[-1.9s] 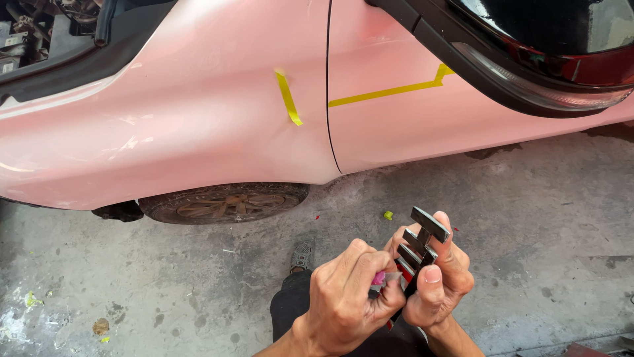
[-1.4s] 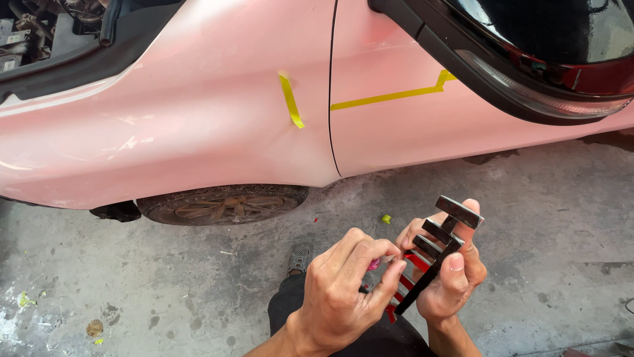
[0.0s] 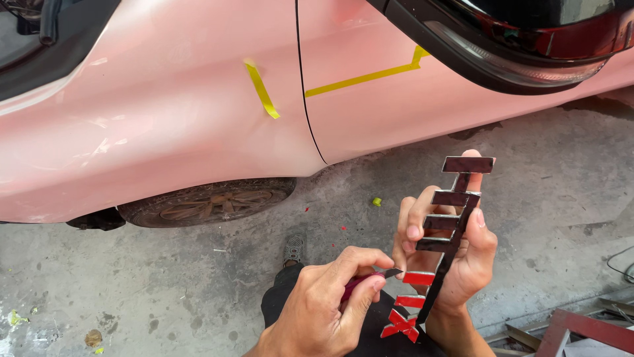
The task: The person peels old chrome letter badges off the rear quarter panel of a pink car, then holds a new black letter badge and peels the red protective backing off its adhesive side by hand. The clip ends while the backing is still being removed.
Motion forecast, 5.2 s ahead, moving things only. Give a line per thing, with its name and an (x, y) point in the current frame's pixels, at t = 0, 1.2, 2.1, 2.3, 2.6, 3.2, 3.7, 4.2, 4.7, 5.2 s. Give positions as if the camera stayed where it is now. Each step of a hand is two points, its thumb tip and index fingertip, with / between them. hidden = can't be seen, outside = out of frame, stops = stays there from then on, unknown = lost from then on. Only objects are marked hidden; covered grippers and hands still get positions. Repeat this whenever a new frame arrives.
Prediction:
black and chrome letter badge with red backing: (442, 241) (441, 252) (440, 272) (436, 277) (435, 283) (436, 283) (435, 279) (431, 282) (424, 287) (428, 289)
pink craft knife: (361, 284) hidden (359, 299) (357, 303) (359, 306) (365, 306) (366, 292) (363, 296) (368, 298) (370, 296)
left hand: (377, 279)/(383, 263) (381, 286)/(381, 280) (376, 282)/(372, 281) (372, 285)/(373, 283) (369, 292)/(372, 286) (374, 298)/(375, 285) (382, 281)/(378, 277) (374, 285)/(376, 278) (382, 288)/(377, 277) (386, 281)/(380, 275)
right hand: (486, 210)/(471, 150) (483, 230)/(482, 167) (467, 279)/(468, 223) (461, 294)/(459, 253) (459, 303)/(458, 260) (461, 301)/(475, 250) (451, 300)/(457, 256) (454, 310)/(472, 265) (445, 313)/(460, 274) (445, 319)/(460, 282)

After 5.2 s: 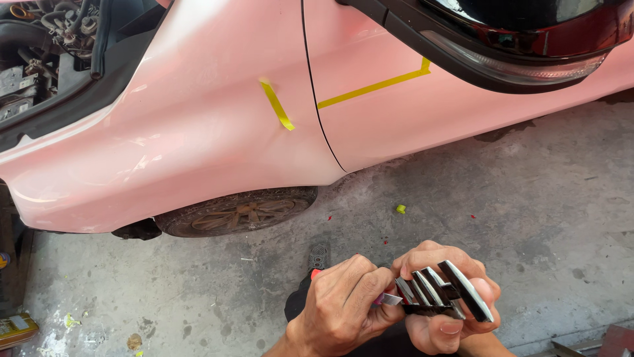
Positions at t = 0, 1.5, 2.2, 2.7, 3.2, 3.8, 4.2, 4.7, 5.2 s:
black and chrome letter badge with red backing: (437, 292) (435, 229) (458, 220) (434, 200) (422, 177) (457, 187) (446, 191) (439, 180) (450, 192)
pink craft knife: (379, 298) (384, 290) (357, 287) (354, 277) (350, 267) (347, 275) (350, 281) (348, 268) (348, 273)
left hand: (397, 284)/(388, 278) (400, 282)/(391, 278) (371, 290)/(378, 257) (389, 275)/(388, 275) (385, 259)/(382, 259) (370, 259)/(376, 253) (386, 269)/(379, 268) (379, 253)/(374, 255) (383, 261)/(378, 262)
right hand: (455, 322)/(469, 284) (464, 230)/(453, 189) (510, 195)/(495, 147) (490, 193)/(436, 161) (442, 209)/(397, 183) (464, 218)/(426, 194) (451, 223)/(420, 201) (447, 222)/(420, 204) (455, 227)/(442, 214)

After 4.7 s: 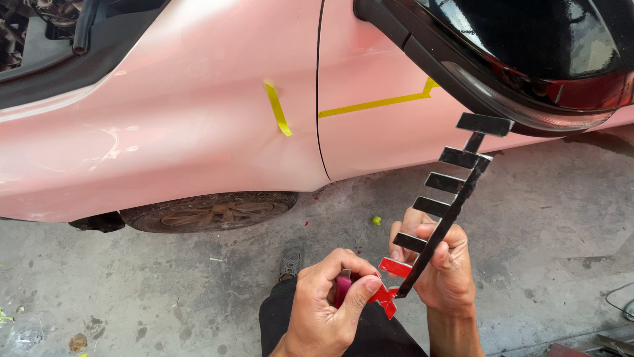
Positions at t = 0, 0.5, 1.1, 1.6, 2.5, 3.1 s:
black and chrome letter badge with red backing: (442, 210) (451, 223) (463, 240) (473, 259) (474, 271) (473, 273)
pink craft knife: (343, 290) (342, 295) (350, 304) (358, 314) (355, 329) (352, 328)
left hand: (376, 277)/(370, 278) (379, 285)/(374, 285) (372, 286)/(376, 275) (392, 305)/(401, 304) (387, 315)/(402, 316) (390, 316)/(400, 319)
right hand: (446, 253)/(421, 232) (454, 259)/(441, 243) (477, 277)/(458, 271) (485, 292)/(465, 288) (488, 306)/(466, 307) (482, 307)/(464, 307)

